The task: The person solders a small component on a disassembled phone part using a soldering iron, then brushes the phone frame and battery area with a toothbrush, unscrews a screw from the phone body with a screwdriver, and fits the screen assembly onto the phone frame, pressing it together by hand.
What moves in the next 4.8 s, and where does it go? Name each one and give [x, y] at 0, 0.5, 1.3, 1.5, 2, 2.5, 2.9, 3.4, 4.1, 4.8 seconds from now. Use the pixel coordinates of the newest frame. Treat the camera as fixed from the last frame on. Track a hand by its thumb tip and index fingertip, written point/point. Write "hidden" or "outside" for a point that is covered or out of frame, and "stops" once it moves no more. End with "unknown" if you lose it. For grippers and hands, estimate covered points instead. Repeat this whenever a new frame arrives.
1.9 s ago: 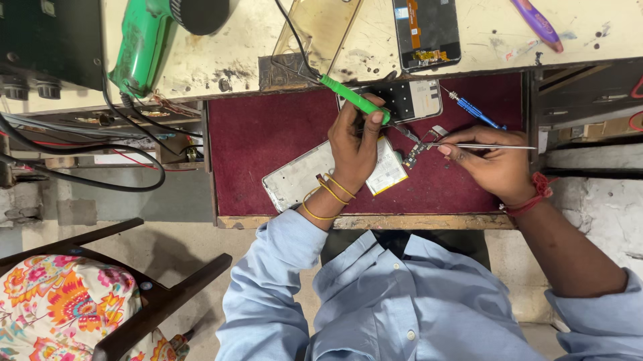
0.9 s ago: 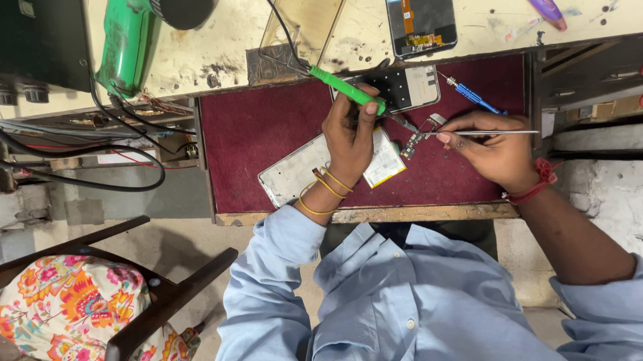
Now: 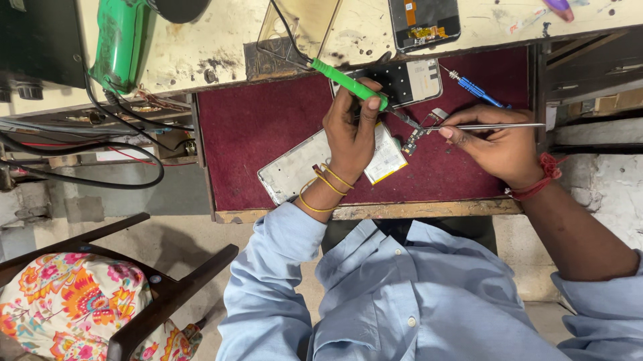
metal tweezers: [485, 126] [487, 129] [484, 132] [484, 132] [482, 132] [482, 132] [482, 133] [476, 142] [473, 140] [471, 137]
right hand: [446, 133]/[448, 126] [444, 137]/[448, 128] [440, 140]/[443, 132] [441, 140]/[444, 132] [440, 140]/[444, 132] [441, 139]/[444, 132] [441, 139]/[444, 132] [436, 152]/[438, 136] [433, 150]/[436, 135] [432, 146]/[436, 133]

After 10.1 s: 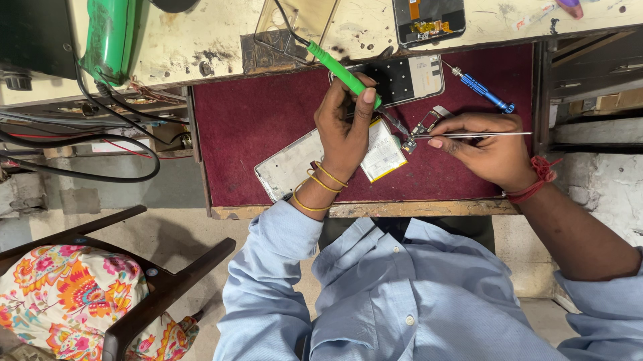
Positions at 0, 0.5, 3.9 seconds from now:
metal tweezers: [474, 134] [474, 134] [499, 111]
left hand: [372, 90]/[370, 84] [372, 90]/[370, 84] outside
right hand: [434, 144]/[436, 131] [433, 143]/[436, 132] [468, 121]/[466, 126]

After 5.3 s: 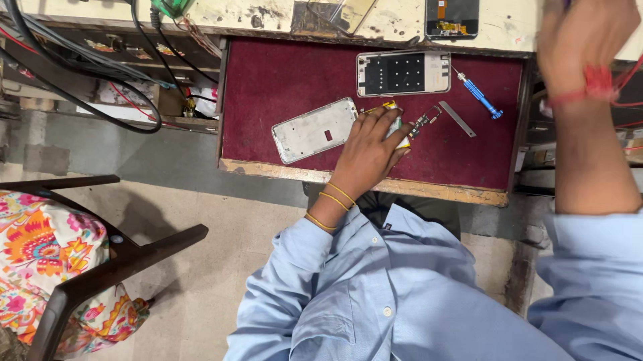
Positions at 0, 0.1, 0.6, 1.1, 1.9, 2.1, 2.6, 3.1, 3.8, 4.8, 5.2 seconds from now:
metal tweezers: [576, 7] outside stops
purple and pink toothbrush: [566, 5] [553, 26] [450, 157] [465, 146] [446, 160] [445, 160] [454, 158] [467, 141] [466, 145] [465, 147] [469, 140]
right hand: [563, 10]/[567, 6] [559, 50]/[559, 55] [467, 172]/[456, 151] [470, 162]/[465, 144] [463, 173]/[455, 149] [461, 171]/[455, 150] [464, 174]/[457, 159] [469, 158]/[464, 140] [469, 160]/[465, 142] [471, 163]/[470, 149] [473, 158]/[470, 141]

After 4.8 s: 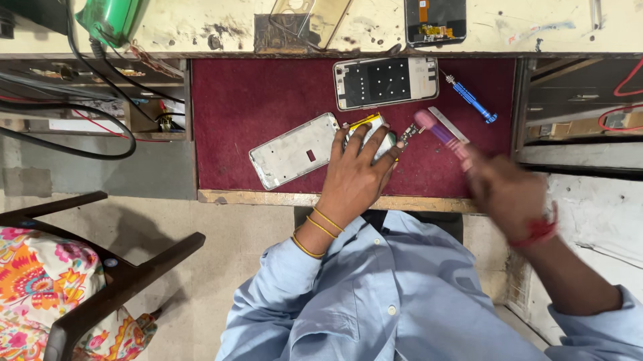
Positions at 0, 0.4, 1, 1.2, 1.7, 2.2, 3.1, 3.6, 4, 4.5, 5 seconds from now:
purple and pink toothbrush: [458, 148] [462, 143] [439, 166] [449, 154] [443, 159] [437, 166] [444, 158] [436, 166] [451, 152] [437, 162] [444, 158]
right hand: [466, 168]/[464, 152] [468, 164]/[464, 145] [456, 181]/[448, 156] [462, 172]/[457, 151] [459, 174]/[455, 152] [453, 183]/[446, 162] [458, 174]/[451, 155] [455, 177]/[444, 157] [460, 173]/[455, 154] [455, 177]/[446, 157] [456, 174]/[448, 154]

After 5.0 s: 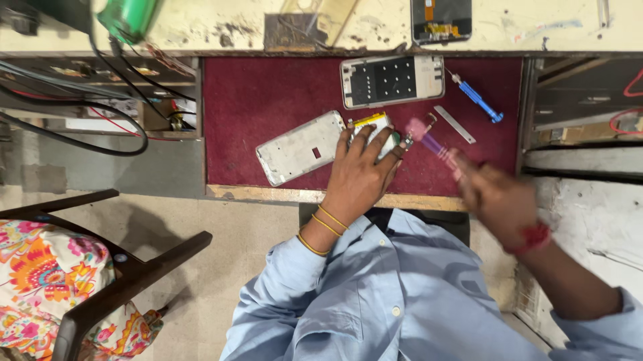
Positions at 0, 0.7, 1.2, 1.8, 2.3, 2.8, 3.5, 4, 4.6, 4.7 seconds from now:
purple and pink toothbrush: [450, 157] [458, 149] [460, 150] [468, 144] [456, 154] [456, 159] [453, 161] [459, 155] [445, 160] [452, 155]
right hand: [462, 173]/[454, 153] [469, 170]/[464, 149] [472, 175]/[466, 155] [473, 162]/[470, 143] [471, 169]/[464, 150] [467, 176]/[464, 163] [466, 176]/[457, 158] [466, 171]/[458, 157] [464, 178]/[456, 159] [467, 175]/[461, 168]

